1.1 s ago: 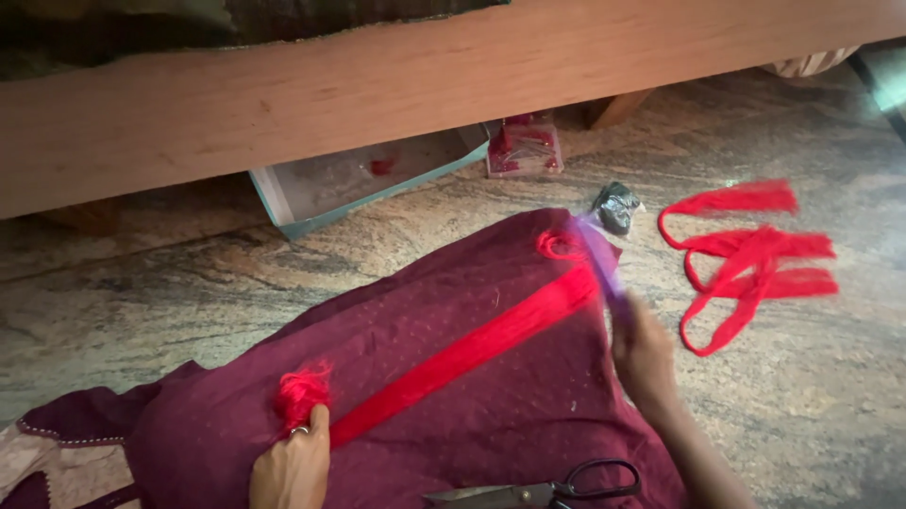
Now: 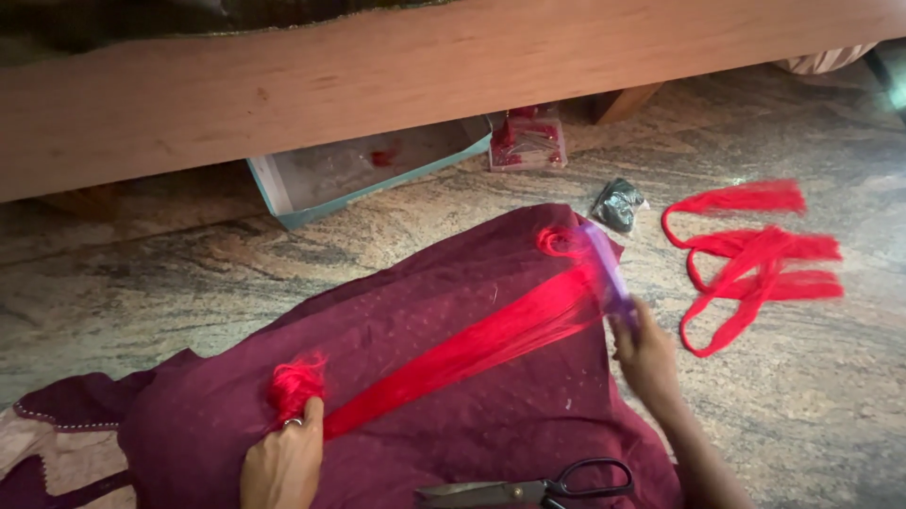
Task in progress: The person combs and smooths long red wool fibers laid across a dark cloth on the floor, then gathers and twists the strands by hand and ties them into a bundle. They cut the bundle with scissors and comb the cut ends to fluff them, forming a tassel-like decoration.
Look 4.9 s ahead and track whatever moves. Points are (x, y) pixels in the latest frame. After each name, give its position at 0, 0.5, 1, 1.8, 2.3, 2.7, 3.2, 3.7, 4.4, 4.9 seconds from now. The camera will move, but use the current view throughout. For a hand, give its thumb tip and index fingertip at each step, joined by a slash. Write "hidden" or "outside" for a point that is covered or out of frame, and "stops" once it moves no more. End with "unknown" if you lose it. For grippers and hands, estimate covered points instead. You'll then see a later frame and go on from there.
purple plastic comb: (610, 276) (617, 266) (582, 274) (605, 280) (607, 281) (642, 250) (578, 269) (493, 307) (664, 288) (633, 332)
long red wool bundle with a bunched end: (422, 373) (420, 374) (422, 369) (420, 366) (421, 365) (425, 354) (419, 359) (419, 351) (426, 354) (401, 361)
left hand: (302, 434)/(305, 417) (301, 438)/(305, 415) (299, 434)/(304, 419) (300, 431)/(303, 418) (297, 432)/(303, 420) (306, 422)/(309, 405) (310, 418)/(310, 396) (314, 407)/(310, 398) (313, 405)/(308, 399) (275, 407)/(270, 385)
right hand: (615, 323)/(620, 306) (615, 308)/(625, 291) (617, 320)/(607, 297) (611, 326)/(623, 299) (623, 322)/(631, 299) (635, 296)/(648, 273) (621, 319)/(613, 289) (557, 342)/(534, 316) (656, 312)/(664, 292) (638, 346)/(645, 331)

